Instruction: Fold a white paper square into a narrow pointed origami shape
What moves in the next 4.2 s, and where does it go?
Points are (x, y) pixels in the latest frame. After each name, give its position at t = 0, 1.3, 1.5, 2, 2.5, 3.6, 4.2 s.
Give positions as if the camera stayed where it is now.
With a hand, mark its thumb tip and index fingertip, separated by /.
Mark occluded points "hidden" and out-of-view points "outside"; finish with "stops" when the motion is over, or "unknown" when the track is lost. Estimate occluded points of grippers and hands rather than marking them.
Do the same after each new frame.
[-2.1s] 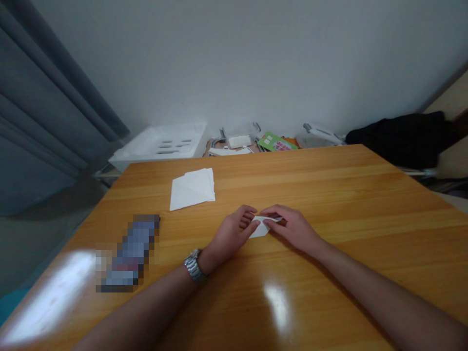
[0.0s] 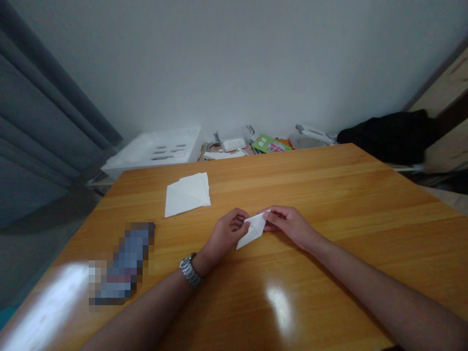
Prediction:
white folded origami paper: (253, 228) (250, 242) (250, 243) (250, 242) (249, 245) (255, 228) (253, 231)
left hand: (251, 224)/(249, 222) (255, 225)/(253, 229) (255, 226)/(253, 231) (254, 226)/(252, 230) (255, 227)/(253, 232) (253, 223)/(251, 222) (253, 224)/(252, 222)
right hand: (264, 215)/(260, 218) (259, 223)/(255, 224) (259, 224)/(254, 225) (266, 210)/(256, 223) (257, 224)/(258, 229) (266, 209)/(265, 218) (260, 223)/(260, 228)

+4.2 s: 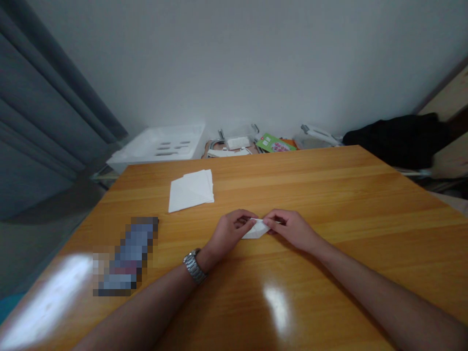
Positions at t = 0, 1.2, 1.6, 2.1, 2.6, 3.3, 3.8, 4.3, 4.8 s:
white folded origami paper: (257, 229) (259, 224) (262, 232) (264, 227) (264, 225) (268, 225) (258, 218) (249, 222) (249, 223)
left hand: (257, 222)/(256, 220) (253, 217)/(254, 217) (257, 221)/(257, 218) (252, 213)/(252, 217) (248, 211)/(254, 218) (265, 245)/(270, 229) (259, 243)/(263, 222) (249, 248)/(254, 226) (251, 248)/(253, 227)
right hand: (265, 222)/(264, 227) (266, 217)/(267, 222) (261, 223)/(267, 234) (264, 219)/(269, 229) (266, 218)/(271, 228) (269, 216)/(264, 214) (263, 229)/(256, 211) (255, 240)/(248, 215) (255, 237)/(248, 214)

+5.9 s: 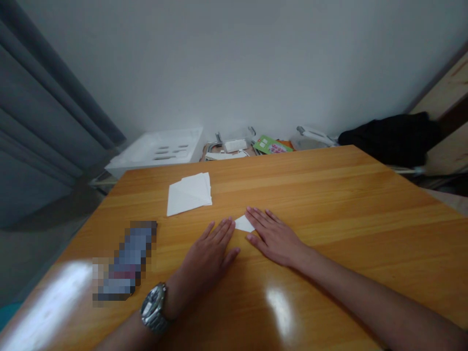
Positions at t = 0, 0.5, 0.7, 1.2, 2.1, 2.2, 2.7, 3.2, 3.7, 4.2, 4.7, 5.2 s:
left hand: (237, 250)/(237, 226) (236, 242)/(227, 223) (238, 246)/(243, 225) (245, 251)/(250, 230) (248, 252)/(252, 228) (248, 252)/(252, 228) (249, 250)/(254, 228) (248, 249)/(253, 228) (240, 247)/(244, 227) (235, 239)/(235, 226) (231, 232)/(231, 228) (235, 235)/(237, 221)

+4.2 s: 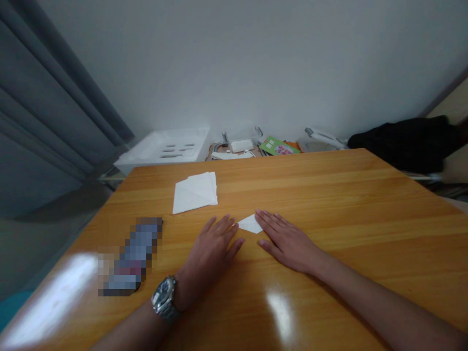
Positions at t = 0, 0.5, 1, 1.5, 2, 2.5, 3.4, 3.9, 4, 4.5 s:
left hand: (241, 240)/(240, 227) (237, 233)/(236, 229) (240, 237)/(243, 222) (246, 245)/(251, 229) (245, 242)/(251, 233) (242, 236)/(248, 232) (250, 252)/(257, 235) (253, 252)/(258, 230) (252, 250)/(258, 232) (247, 245)/(250, 224)
right hand: (261, 243)/(255, 218) (262, 242)/(255, 218) (261, 243)/(255, 218) (263, 241)/(254, 218) (265, 239)/(256, 232) (265, 234)/(257, 228) (269, 225)/(262, 221) (262, 237)/(254, 228) stops

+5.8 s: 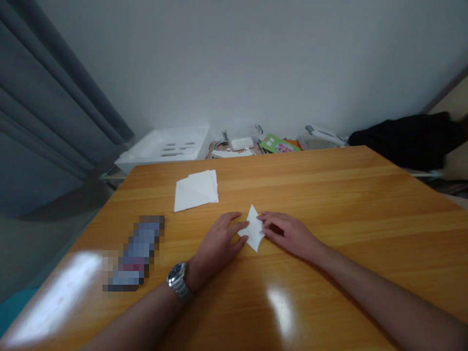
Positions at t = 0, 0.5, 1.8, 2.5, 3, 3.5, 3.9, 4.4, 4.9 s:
left hand: (244, 237)/(249, 223) (250, 241)/(255, 237) (251, 245)/(252, 247) (253, 246)/(251, 246) (253, 247)/(255, 226) (246, 237)/(254, 229) (248, 236)/(252, 231) (249, 227)/(249, 230) (248, 224)/(247, 225)
right hand: (265, 232)/(264, 232) (266, 234)/(260, 239) (264, 245)/(262, 246) (263, 244)/(263, 246) (262, 235)/(264, 239) (261, 250)/(255, 232) (263, 234)/(256, 233) (261, 230)/(261, 232) (260, 226)/(261, 226)

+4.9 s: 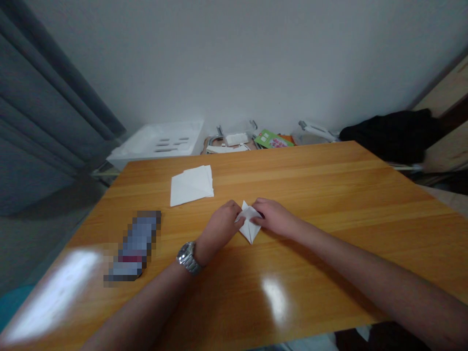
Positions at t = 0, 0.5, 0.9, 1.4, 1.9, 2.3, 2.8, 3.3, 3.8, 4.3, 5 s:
left hand: (242, 217)/(241, 218) (242, 216)/(243, 215) (243, 212)/(243, 211) (243, 211)/(242, 207) (240, 213)/(243, 207) (240, 217)/(241, 211) (247, 210)/(247, 212) (249, 212)/(249, 211) stops
right hand: (253, 218)/(254, 218) (253, 217)/(249, 210) (252, 219)/(255, 218) (253, 220)/(248, 214) (253, 215)/(248, 206) (253, 224)/(249, 212) (254, 210)/(250, 209) (254, 214)/(251, 212) (254, 217)/(250, 216) (258, 218)/(252, 216) (256, 214)/(255, 213)

